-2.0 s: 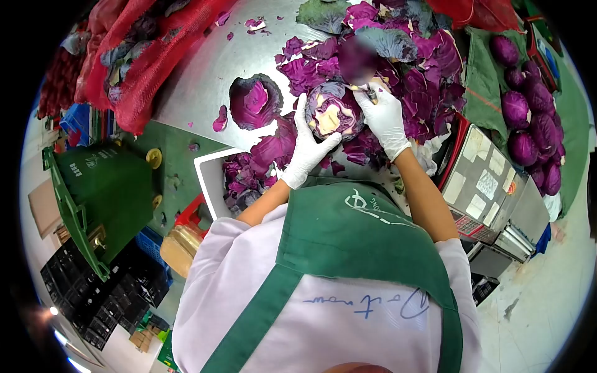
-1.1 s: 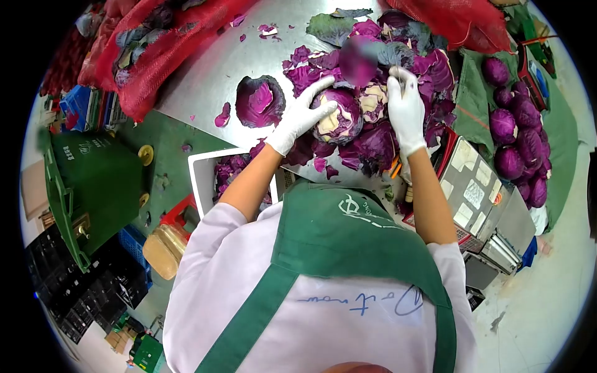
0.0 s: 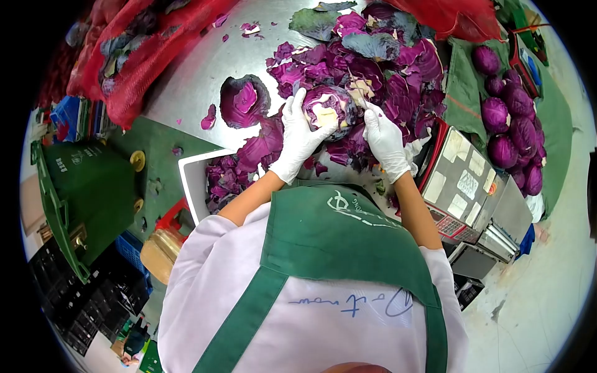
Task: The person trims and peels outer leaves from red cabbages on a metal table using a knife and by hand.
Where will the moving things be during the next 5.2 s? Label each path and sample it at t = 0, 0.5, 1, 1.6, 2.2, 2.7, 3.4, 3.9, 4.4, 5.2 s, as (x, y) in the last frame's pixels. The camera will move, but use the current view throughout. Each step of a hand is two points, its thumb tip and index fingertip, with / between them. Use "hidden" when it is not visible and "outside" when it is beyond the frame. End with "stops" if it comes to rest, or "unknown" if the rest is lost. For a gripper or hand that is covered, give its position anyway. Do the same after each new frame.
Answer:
red cabbage head: (329, 112) (329, 111) (330, 115) (325, 118) (327, 118) (326, 119) (316, 119) (321, 116) (320, 119) (325, 113)
small knife: (359, 95) (344, 102) (356, 74) (340, 103) (345, 101) hidden hidden (337, 95) (345, 73) (341, 90)
large purple-green cabbage leaf: hidden hidden hidden hidden hidden hidden (333, 66) (341, 23) stops
left hand: (334, 126)/(299, 90) (336, 126)/(303, 89) (330, 129)/(322, 77) (335, 124)/(301, 88) (337, 126)/(305, 92) (333, 124)/(302, 92) (313, 109)/(304, 83) (307, 91)/(294, 93) (303, 96)/(291, 94) (295, 91)/(297, 95)
right hand: (366, 110)/(365, 106) (348, 110)/(351, 93) (364, 83)/(365, 84) (349, 117)/(349, 102) (350, 108)/(353, 95) (345, 116)/(346, 98) (358, 50)/(361, 42) (337, 108)/(341, 92) (355, 85)/(359, 84) (343, 111)/(349, 92)

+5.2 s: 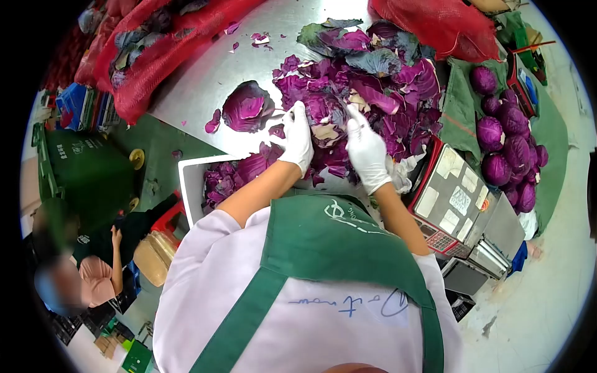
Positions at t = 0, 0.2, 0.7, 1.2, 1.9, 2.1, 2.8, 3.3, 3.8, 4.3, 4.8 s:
red cabbage head: (326, 126) (324, 126) (327, 125) (322, 122) (324, 126) (323, 130) (314, 120) (319, 122) (320, 123) stops
small knife: (342, 104) (342, 100) (341, 87) (381, 87) (361, 86) (355, 86) (339, 107) (343, 110) (345, 101) (347, 92) (329, 119)
left hand: (298, 103)/(299, 107) (298, 101)/(299, 106) (302, 100)/(290, 105) (303, 101)/(305, 106) (302, 103)/(306, 109) (300, 116)/(302, 115) (287, 101)/(289, 107) (305, 100)/(299, 95) (307, 103)/(300, 98) (296, 111)/(292, 103) (303, 107)/(296, 100)
right hand: (343, 124)/(349, 106) (332, 128)/(347, 105) (341, 99)/(348, 92) (374, 92)/(385, 80) (339, 115)/(339, 95) (363, 92)/(363, 89) (348, 128)/(348, 117) (348, 127)/(350, 113) (334, 124)/(340, 109) (348, 103)/(353, 87) (334, 127)/(339, 112)

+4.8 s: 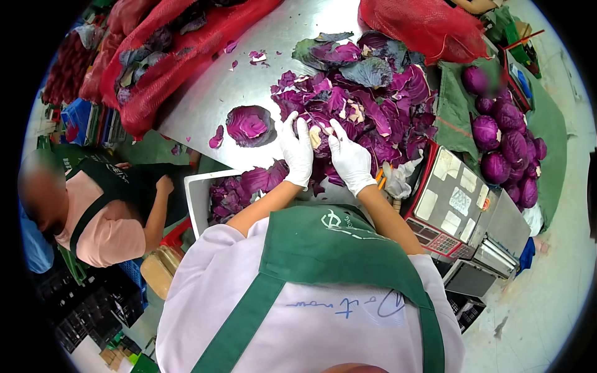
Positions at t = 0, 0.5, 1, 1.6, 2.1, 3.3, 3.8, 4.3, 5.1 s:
small knife: (326, 131) hidden hidden hidden hidden (332, 128) (331, 130) (331, 130) (338, 125)
right hand: (330, 138)/(334, 123) (344, 119)/(343, 115) (329, 135)/(336, 111) (322, 135)/(323, 116) (324, 136)/(327, 117) (326, 136)/(330, 118) (327, 136)/(330, 118) (327, 136)/(329, 119) (337, 133)/(338, 117)

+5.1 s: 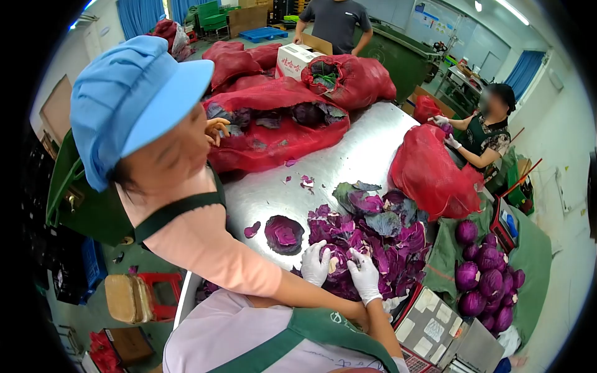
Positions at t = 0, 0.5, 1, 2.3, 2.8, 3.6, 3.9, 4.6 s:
small knife: (353, 256) (400, 257) (427, 272) (424, 268) (387, 262) (334, 250) (349, 242) (342, 249)
left hand: (328, 251)/(324, 242) (326, 249)/(322, 242) (369, 268)/(367, 265) (327, 246)/(326, 241) (318, 249)/(316, 242) (340, 266)/(320, 242) stops
right hand: (350, 262)/(354, 250) (389, 263)/(396, 249) (409, 281)/(414, 268) (408, 281)/(410, 270) (377, 276)/(379, 264) (342, 259)/(345, 245) (351, 251)/(352, 246) (346, 260)/(348, 251)

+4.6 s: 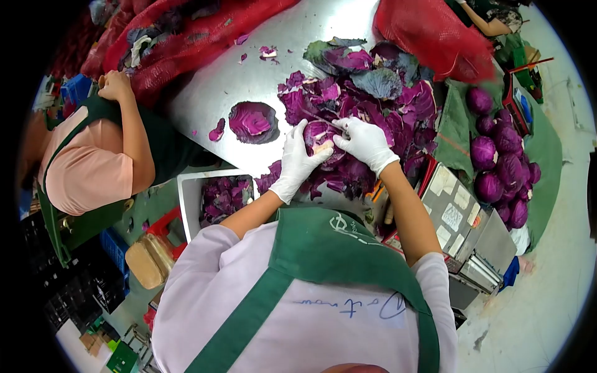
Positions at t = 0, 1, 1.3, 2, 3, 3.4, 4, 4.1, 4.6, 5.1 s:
red cabbage head: (323, 142) (319, 138) (319, 138) (322, 147) (329, 134) (343, 123) (350, 127) (351, 129) (348, 123) (358, 125)
small knife: (328, 124) (323, 123) (321, 118) (338, 96) (380, 122) (376, 118) (377, 122) (381, 116) (373, 117) (373, 117)
left hand: (330, 151)/(302, 121) (327, 149)/(297, 123) (327, 148)/(296, 124) (326, 160)/(300, 127) (311, 113)/(316, 120) (340, 110)/(314, 125) (353, 119)/(348, 141) (356, 123)/(343, 143) (362, 129)/(336, 98) (372, 133)/(347, 100)
right hand: (336, 137)/(337, 125) (332, 131)/(330, 118) (330, 125)/(329, 115) (339, 111)/(343, 103) (374, 142)/(376, 133) (371, 134)/(375, 121) (377, 138)/(386, 125) (380, 136)/(387, 121) (373, 128)/(381, 109) (379, 126)/(386, 110)

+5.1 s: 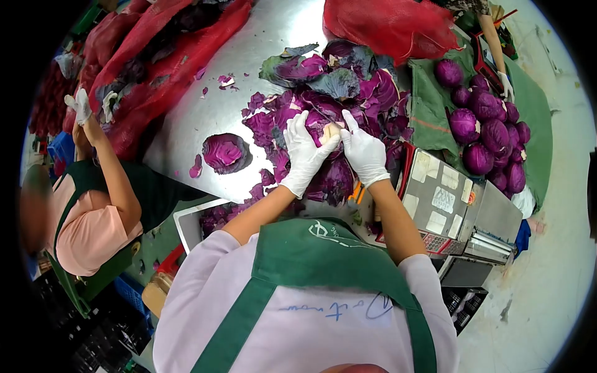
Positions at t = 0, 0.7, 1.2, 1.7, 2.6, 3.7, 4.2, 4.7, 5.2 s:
red cabbage head: (323, 132) (311, 124) (322, 142) (322, 142) (325, 128) (339, 123) (339, 125) (333, 130) (347, 143)
small knife: (334, 121) (333, 124) (333, 126) (337, 100) hidden (353, 144) (400, 118) (371, 96) (345, 110)
left hand: (337, 138)/(304, 112) (324, 136)/(295, 115) (337, 153)/(303, 123) (335, 149)/(303, 120) (329, 149)/(309, 103) (345, 145)/(314, 99) (346, 144)/(315, 101) (340, 154)/(314, 108) (341, 165)/(342, 116)
right hand: (341, 129)/(346, 110) (356, 105)/(364, 101) (329, 140)/(330, 121) (343, 116)/(350, 103) (361, 111)/(371, 86) (363, 155)/(365, 146) (392, 134)/(396, 134) (370, 107)/(377, 109) (348, 127)/(354, 113)

